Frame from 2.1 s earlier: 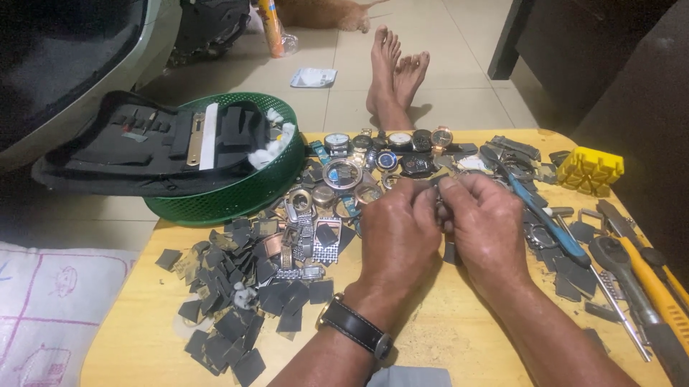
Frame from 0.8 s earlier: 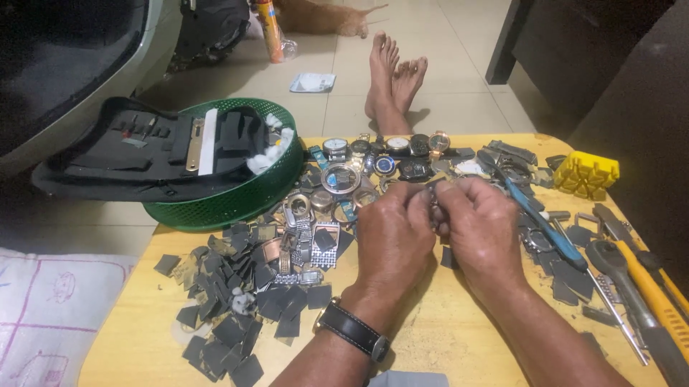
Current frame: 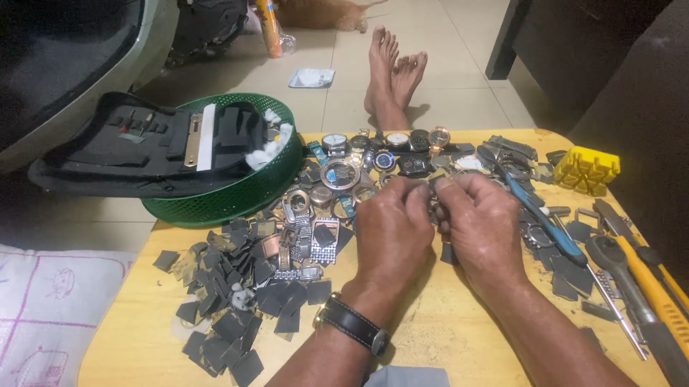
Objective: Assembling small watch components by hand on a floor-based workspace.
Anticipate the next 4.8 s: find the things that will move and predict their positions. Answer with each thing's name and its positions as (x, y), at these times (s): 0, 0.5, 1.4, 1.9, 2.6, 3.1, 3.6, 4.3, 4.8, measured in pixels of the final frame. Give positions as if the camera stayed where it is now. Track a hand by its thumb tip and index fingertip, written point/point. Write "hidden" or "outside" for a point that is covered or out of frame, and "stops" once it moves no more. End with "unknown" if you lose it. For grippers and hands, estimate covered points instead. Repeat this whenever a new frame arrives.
small dark sandpaper piece: (436, 182) (435, 183) (435, 182) (435, 184) (435, 181) (436, 182) (434, 183) (431, 184) (446, 171)
small metal watch case: (434, 202) (435, 204) (436, 204) (433, 203) (439, 205) (435, 200) (432, 203) (428, 205) (429, 188)
left hand: (416, 195)/(426, 192) (419, 198)/(428, 194) (423, 199)/(430, 191) (416, 195)/(426, 190) (431, 202)/(438, 198) (419, 194)/(428, 191) (411, 192)/(421, 188) (407, 193)/(416, 190) (405, 187)/(425, 182)
right hand: (442, 184)/(434, 191) (441, 187)/(433, 192) (443, 186)/(433, 192) (441, 184)/(433, 192) (439, 183)/(434, 190) (443, 186)/(434, 192) (443, 186)/(435, 193) (441, 185)/(432, 190) (454, 176)/(448, 183)

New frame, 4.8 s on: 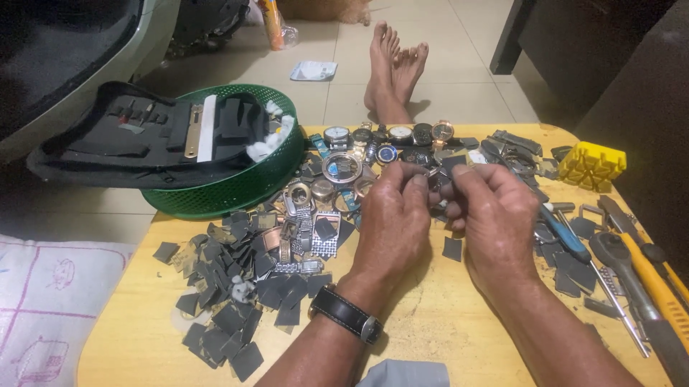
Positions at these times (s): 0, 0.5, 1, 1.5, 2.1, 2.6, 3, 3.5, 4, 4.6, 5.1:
small dark sandpaper piece: (453, 164) (442, 173) (444, 171) (444, 176) (446, 182) (447, 182) (449, 181) (447, 177) (445, 178) (454, 171) (438, 182)
small metal watch case: (436, 181) (438, 195) (440, 195) (438, 196) (440, 199) (426, 195) (430, 194) (436, 188) (436, 185) (421, 182) (433, 191)
left hand: (412, 180)/(432, 175) (419, 188)/(434, 187) (423, 191)/(436, 188) (419, 184)/(431, 183) (422, 187)/(432, 191) (433, 200)/(436, 197) (436, 196)/(436, 193) (429, 194)/(435, 194) (430, 193)/(434, 198) (412, 184)/(422, 186) (420, 191)/(433, 193)
right hand: (461, 170)/(455, 176) (446, 179)/(440, 184) (450, 180)/(440, 186) (451, 182)/(442, 189) (454, 188)/(458, 173) (454, 190)/(458, 172) (461, 186)/(460, 170) (453, 188)/(457, 176) (452, 188)/(454, 176) (461, 182)/(465, 172) (447, 182)/(448, 175)

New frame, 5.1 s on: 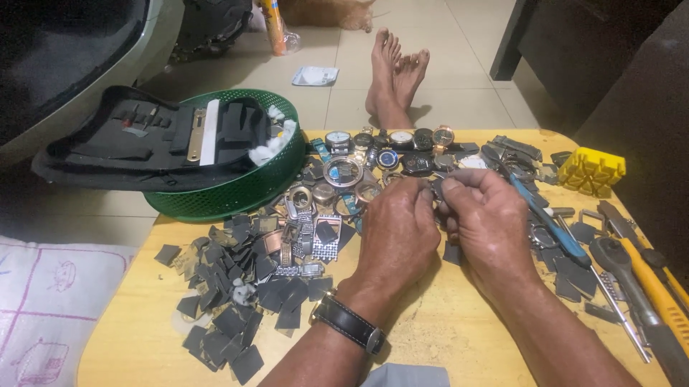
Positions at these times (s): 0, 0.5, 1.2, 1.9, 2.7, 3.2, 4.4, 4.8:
left hand: (420, 194)/(434, 196) (425, 196)/(441, 197) (428, 191)/(449, 193) (429, 195)/(450, 198) (427, 201)/(442, 195) (425, 202)/(442, 197) (430, 201)/(452, 199) (429, 201)/(446, 200)
right hand: (448, 186)/(449, 178) (448, 188)/(449, 177) (461, 179)/(455, 176) (455, 183)/(454, 176) (448, 190)/(448, 181) stops

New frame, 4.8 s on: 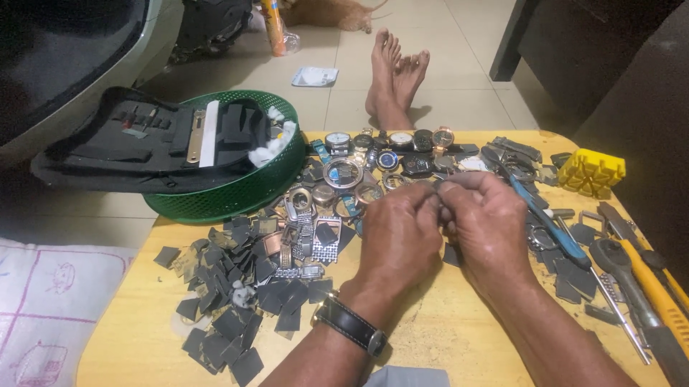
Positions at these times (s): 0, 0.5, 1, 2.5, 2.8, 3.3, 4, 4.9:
left hand: (428, 203)/(445, 202) (432, 203)/(450, 203) (431, 203)/(448, 201) (426, 189)/(448, 205) (418, 189)/(440, 206) (420, 190)/(443, 207) (421, 189)/(442, 204) (427, 184)/(446, 201)

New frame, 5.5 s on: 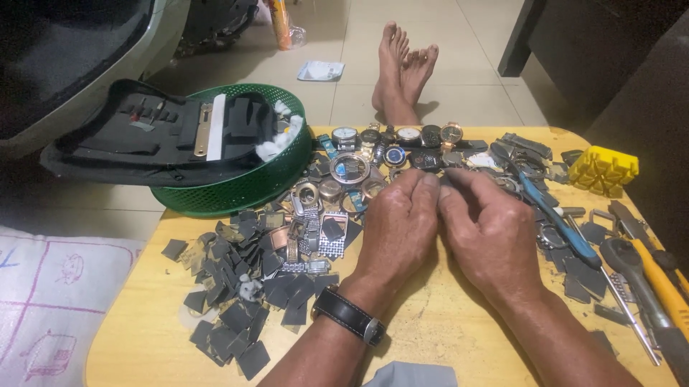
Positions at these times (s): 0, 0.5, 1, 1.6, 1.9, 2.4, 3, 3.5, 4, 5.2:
left hand: (422, 177)/(442, 196) (420, 179)/(440, 199) (425, 183)/(447, 200) (432, 185)/(454, 200) (431, 187)/(454, 202) (431, 185)/(452, 197) (430, 187)/(451, 193) (428, 191)/(449, 188) (433, 191)/(455, 196) (432, 196)/(452, 193)
right hand: (451, 195)/(448, 173) (449, 197)/(455, 172) (459, 189)/(459, 174) (462, 188)/(454, 178) (463, 187)/(457, 177) (464, 189)/(455, 176) (459, 193)/(451, 183) (463, 191)/(454, 178) stops

